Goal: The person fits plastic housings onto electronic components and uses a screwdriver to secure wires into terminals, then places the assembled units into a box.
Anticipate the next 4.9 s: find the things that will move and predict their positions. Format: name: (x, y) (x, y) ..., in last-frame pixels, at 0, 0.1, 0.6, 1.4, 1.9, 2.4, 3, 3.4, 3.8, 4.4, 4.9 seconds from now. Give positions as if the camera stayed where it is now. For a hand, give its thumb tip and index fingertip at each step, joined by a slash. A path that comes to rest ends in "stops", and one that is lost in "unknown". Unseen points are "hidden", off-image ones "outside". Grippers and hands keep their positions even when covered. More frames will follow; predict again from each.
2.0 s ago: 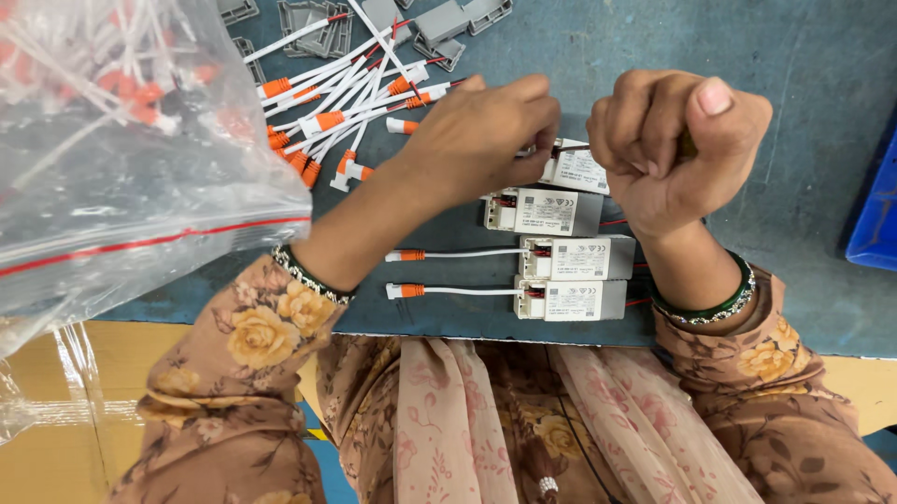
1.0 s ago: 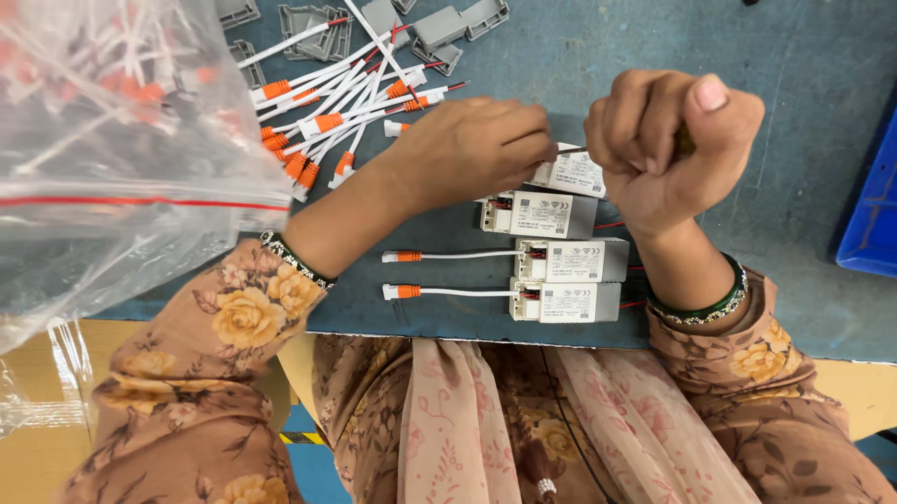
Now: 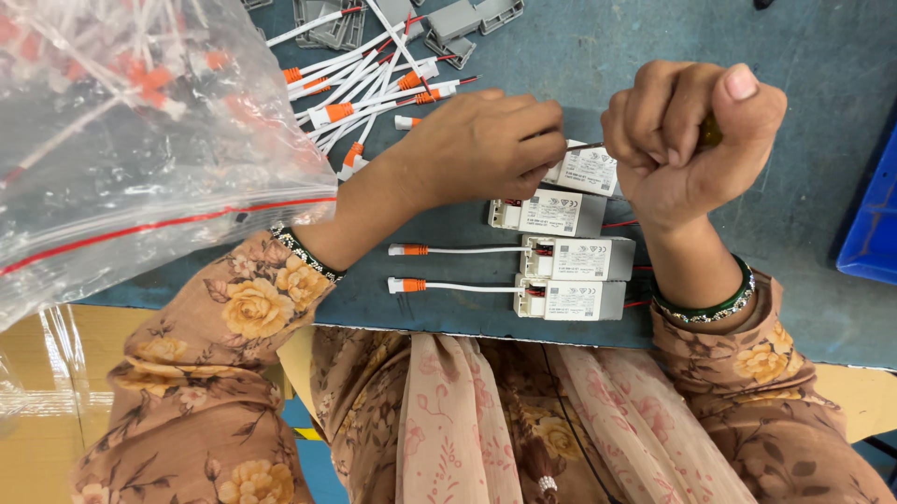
yellow-handled screwdriver: (706, 132) (706, 131) (708, 132) (704, 148) (700, 150) (707, 154) (687, 154) (690, 156) (690, 153) (694, 156) (849, 122)
white cable with orange connector: (412, 123) (413, 122) (412, 133) (435, 175) (434, 176) (425, 177) (422, 177) (416, 180) (422, 179) (428, 167) (428, 136)
left hand: (542, 164)/(542, 153) (544, 165)/(542, 153) (548, 160)/(546, 147) (540, 171)/(534, 175) (542, 172)/(536, 175) (539, 182)/(541, 167) (540, 179)/(545, 164) (545, 170)/(536, 161) (543, 163)/(536, 161) (532, 183)/(547, 162) (525, 162)/(549, 149)
right hand: (751, 72)/(691, 162) (751, 71)/(692, 161) (753, 72)/(694, 158) (744, 95)/(693, 171) (735, 100)/(687, 174) (744, 101)/(695, 178) (730, 99)/(677, 179) (733, 101)/(685, 178) (732, 99)/(680, 176) (741, 101)/(690, 176) outside/(774, 140)

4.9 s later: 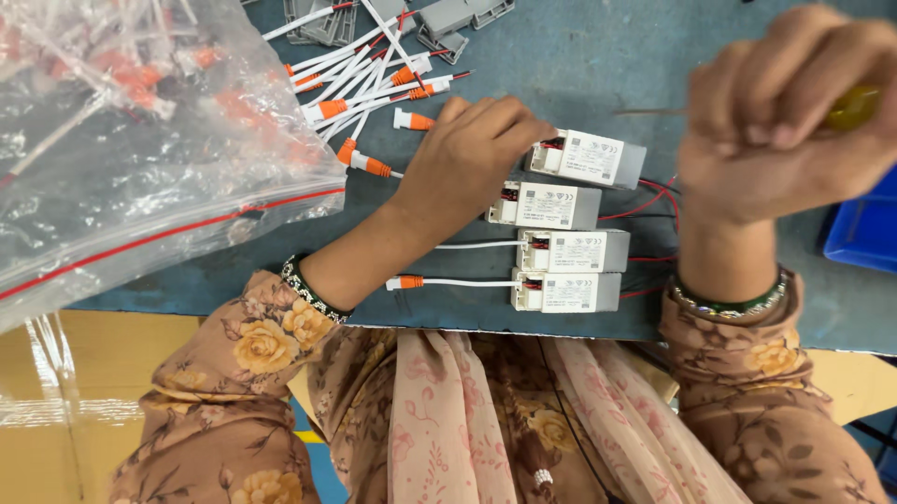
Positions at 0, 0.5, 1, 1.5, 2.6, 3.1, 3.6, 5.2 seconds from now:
yellow-handled screwdriver: (834, 109) (700, 111) (702, 105) stops
white LED driver: (566, 291) (566, 291) (566, 291) (566, 291) (571, 308) (581, 312) (570, 310) (570, 310)
grey plastic end cover: hidden hidden outside (546, 269) (540, 309) (544, 307) (532, 313) (532, 313)
white cable with orange connector: (422, 123) (452, 149) stops
left hand: (519, 151)/(543, 138) (460, 81)/(457, 52) (372, 111)/(358, 75) (521, 274)/(524, 234) (546, 320)/(526, 265) (542, 318)/(519, 293) (540, 320)/(513, 249) unknown
right hand: (882, 55)/(762, 127) (654, 92)/(673, 94) outside (575, 226)/(553, 222) (565, 319)/(553, 281) (568, 316)/(552, 278) (649, 365)/(642, 320) (648, 259)/(644, 232)

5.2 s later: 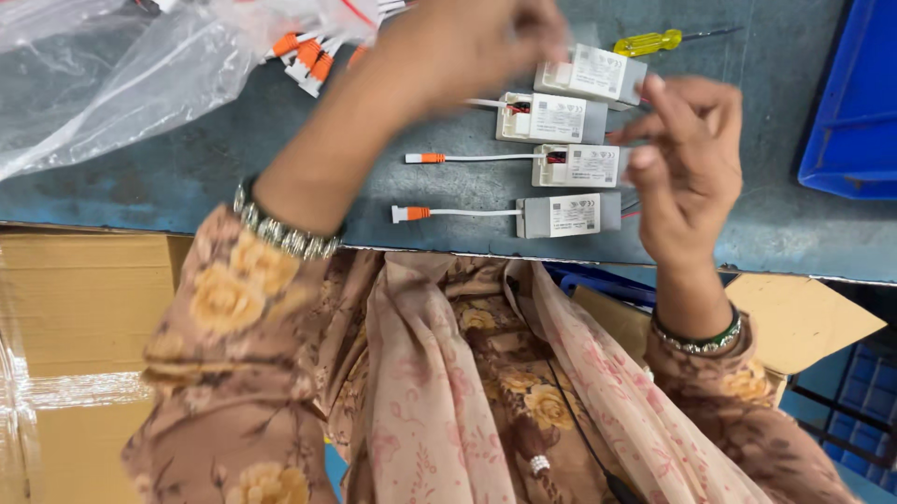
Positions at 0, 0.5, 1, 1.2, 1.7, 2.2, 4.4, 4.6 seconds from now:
white LED driver: (593, 73) (593, 73) (605, 46) (602, 38) stops
white LED driver: (552, 119) (570, 101) (585, 86) (578, 81) (562, 86) stops
white LED driver: (582, 165) (582, 165) (594, 154) (589, 147) (576, 165) (574, 164) (604, 149) (604, 149)
grey plastic end cover: hidden (632, 155) (633, 141) (615, 147) (556, 166) (555, 166) (571, 145) (571, 145)
right hand: (637, 153)/(630, 137) (637, 171)/(642, 141) (631, 162)/(636, 129) (604, 175)/(612, 136) (558, 192)/(564, 140) (558, 193)/(558, 146) (627, 93)/(632, 120) (612, 54)/outside

